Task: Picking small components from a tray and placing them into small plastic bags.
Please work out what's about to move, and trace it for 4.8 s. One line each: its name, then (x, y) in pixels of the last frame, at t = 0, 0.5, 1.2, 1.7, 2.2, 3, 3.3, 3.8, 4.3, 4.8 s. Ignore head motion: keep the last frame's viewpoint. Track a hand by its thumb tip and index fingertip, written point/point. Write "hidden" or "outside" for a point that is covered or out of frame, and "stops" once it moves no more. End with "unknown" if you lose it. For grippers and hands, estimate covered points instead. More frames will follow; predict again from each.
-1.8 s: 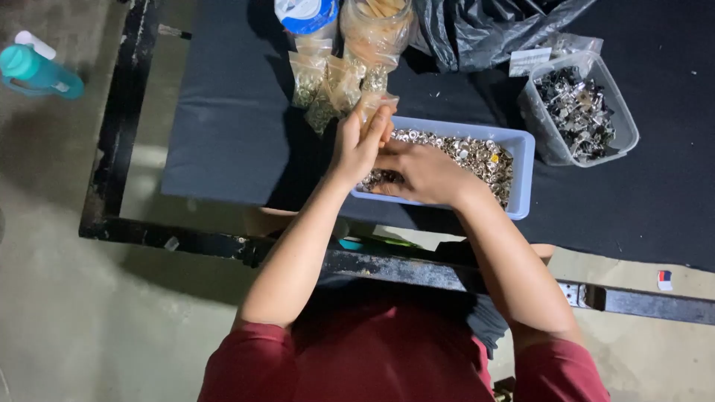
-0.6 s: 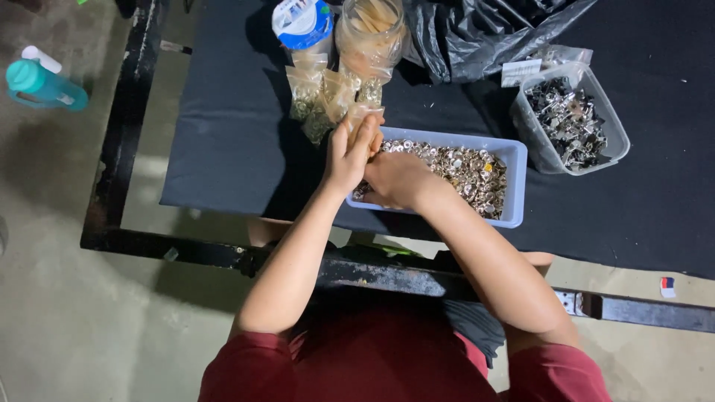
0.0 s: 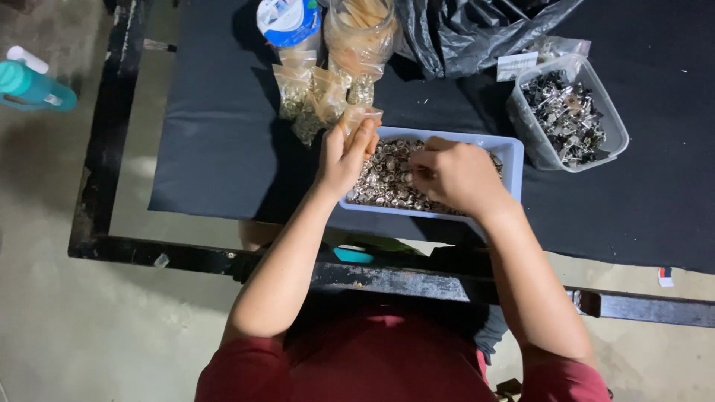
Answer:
small clear plastic zip bag: (359, 123) (361, 121) (347, 122) (350, 124) (343, 122) (367, 129) (370, 131) (389, 141) (418, 166) (574, 196)
left hand: (371, 122)/(380, 128) (369, 122)/(380, 124) (336, 110)/(368, 118) (341, 111)/(369, 119) (328, 110)/(360, 116) (375, 127)/(387, 137) (377, 134)/(384, 137) (399, 148)/(394, 144) (434, 172)/(434, 161) (494, 178)/(501, 153)
right hand: (416, 178)/(417, 169) (401, 175)/(390, 177) (371, 166)/(378, 169) (392, 174)/(392, 173) (379, 197)/(370, 190) (382, 186)/(376, 168) (462, 173)/(460, 164) (416, 171)/(428, 163) (428, 194)/(434, 164) (557, 193)/(561, 192)

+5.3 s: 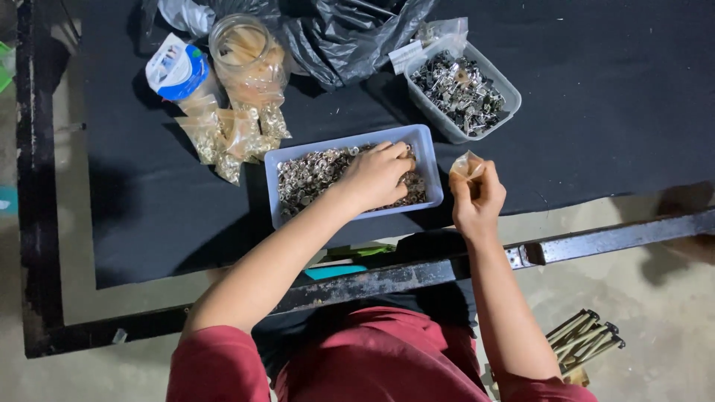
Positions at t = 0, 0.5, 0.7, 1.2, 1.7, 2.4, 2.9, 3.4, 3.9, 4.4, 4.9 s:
small clear plastic zip bag: (468, 170) (465, 169) (471, 171) (463, 177) (401, 142) (375, 136) (336, 194) (359, 170) (372, 156) (352, 181) (346, 188)
left hand: (402, 185)/(402, 174) (350, 189)/(358, 175) (372, 175)/(381, 172) (414, 199)/(405, 183) (361, 174)/(368, 163) (341, 181)/(344, 171) (312, 178)/(319, 163) (324, 179)/(324, 166) (338, 193)/(340, 177) (339, 196)/(340, 176) (326, 178)/(331, 152)
right hand: (457, 172)/(463, 179) (457, 170)/(462, 180) (460, 172)/(465, 176) (453, 172)/(460, 167) (399, 146)/(400, 148) (371, 149)/(377, 144) (333, 207)/(326, 176) (348, 180)/(339, 156) (367, 167)/(374, 162) (354, 198)/(350, 173) (352, 199)/(335, 182)

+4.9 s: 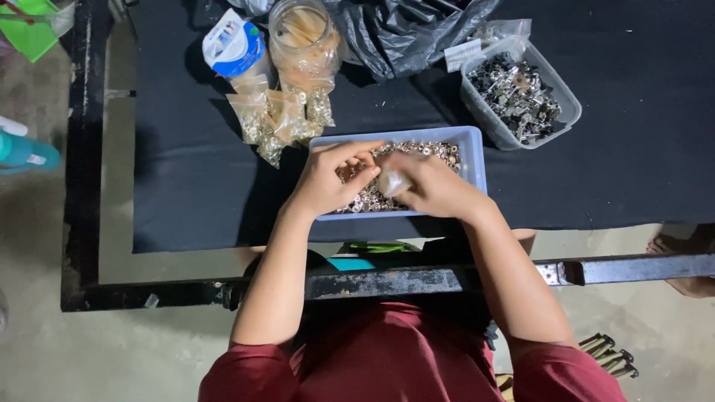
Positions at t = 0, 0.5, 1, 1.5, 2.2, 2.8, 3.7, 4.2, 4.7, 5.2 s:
small clear plastic zip bag: (392, 182) (418, 161) (409, 167) (425, 154) (403, 172) (406, 168) (420, 157) (402, 184) (403, 180) (410, 171)
left hand: (375, 169)/(385, 144) (357, 161)/(372, 144) (375, 173)/(381, 144) (380, 176)/(395, 141) (366, 175)/(372, 157) (373, 162)/(384, 155) (381, 154)/(391, 149) (373, 163)/(382, 149) (384, 181)/(379, 158) (370, 175)/(379, 173)
right hand: (396, 193)/(382, 174) (407, 160)/(409, 161) (399, 172)/(402, 168) (407, 151)/(414, 171) (394, 178)/(393, 166) (407, 180)/(399, 163) (409, 164)/(405, 165) (397, 199)/(392, 183) (401, 191)/(389, 172) (406, 185)/(400, 164)

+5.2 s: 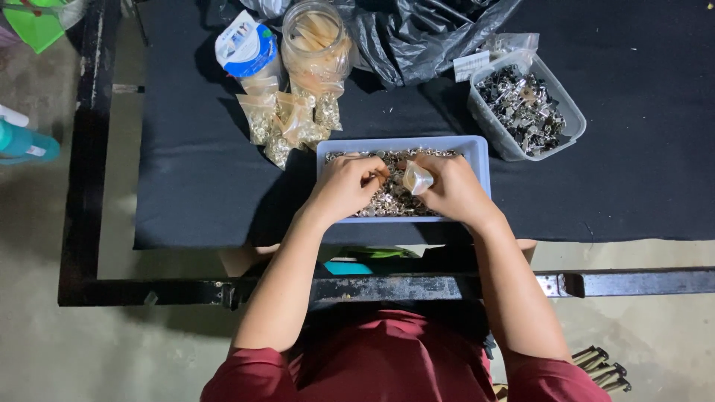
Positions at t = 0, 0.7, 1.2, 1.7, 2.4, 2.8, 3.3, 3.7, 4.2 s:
small clear plastic zip bag: (417, 178) (429, 158) (423, 160) (417, 163) (435, 157) (417, 171) (417, 167) (406, 180) (417, 198)
left hand: (377, 180)/(386, 178) (389, 181)/(390, 150) (390, 177)/(383, 154) (401, 186)/(388, 149) (378, 184)/(373, 179) (379, 177)/(381, 162) (381, 180)/(378, 162) (387, 183)/(390, 163) (372, 190)/(382, 185)
right hand: (412, 192)/(407, 170) (422, 167)/(425, 151) (429, 170)/(431, 167) (419, 177)/(424, 182) (428, 165)/(421, 168) (429, 177)/(410, 159) (431, 177)/(414, 155) (424, 183)/(394, 160) (397, 194)/(397, 203)

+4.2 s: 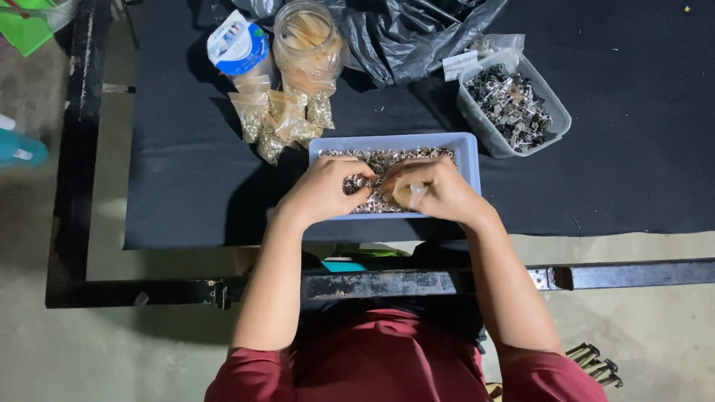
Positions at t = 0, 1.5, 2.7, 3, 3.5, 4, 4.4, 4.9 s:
small clear plastic zip bag: (409, 193) (408, 180) (404, 196) (403, 182) (419, 166) (406, 179) (417, 173) (386, 193)
left hand: (365, 187)/(375, 181) (384, 183)/(388, 155) (360, 194)/(362, 185) (381, 201)/(383, 170) (377, 170)/(390, 155) (378, 199)/(376, 171) (373, 182)/(376, 175) (357, 162)/(362, 167)
right hand: (389, 190)/(389, 198) (412, 187)/(397, 168) (389, 206)/(387, 196) (401, 198)/(396, 167) (411, 178)/(413, 152) (401, 198)/(403, 169) (411, 181)/(402, 160) (392, 203)/(378, 186)

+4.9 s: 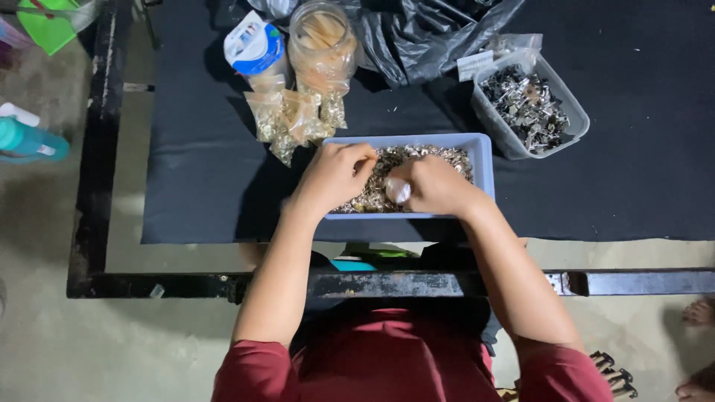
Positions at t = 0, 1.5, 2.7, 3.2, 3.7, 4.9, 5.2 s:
small clear plastic zip bag: (398, 190) (432, 176) (440, 151) (415, 173) (392, 167) (339, 126) (333, 123)
left hand: (370, 159)/(375, 164) (385, 191)/(388, 186) (388, 177)/(387, 178) (408, 191)/(415, 138) (381, 179)/(391, 176) (340, 125)/(357, 127) (334, 119)/(335, 101)
right hand: (404, 200)/(390, 183) (429, 188)/(417, 168) (416, 168)/(426, 137) (404, 182)/(398, 161) (404, 179)/(410, 162) (408, 176)/(398, 170) (375, 177)/(370, 167)

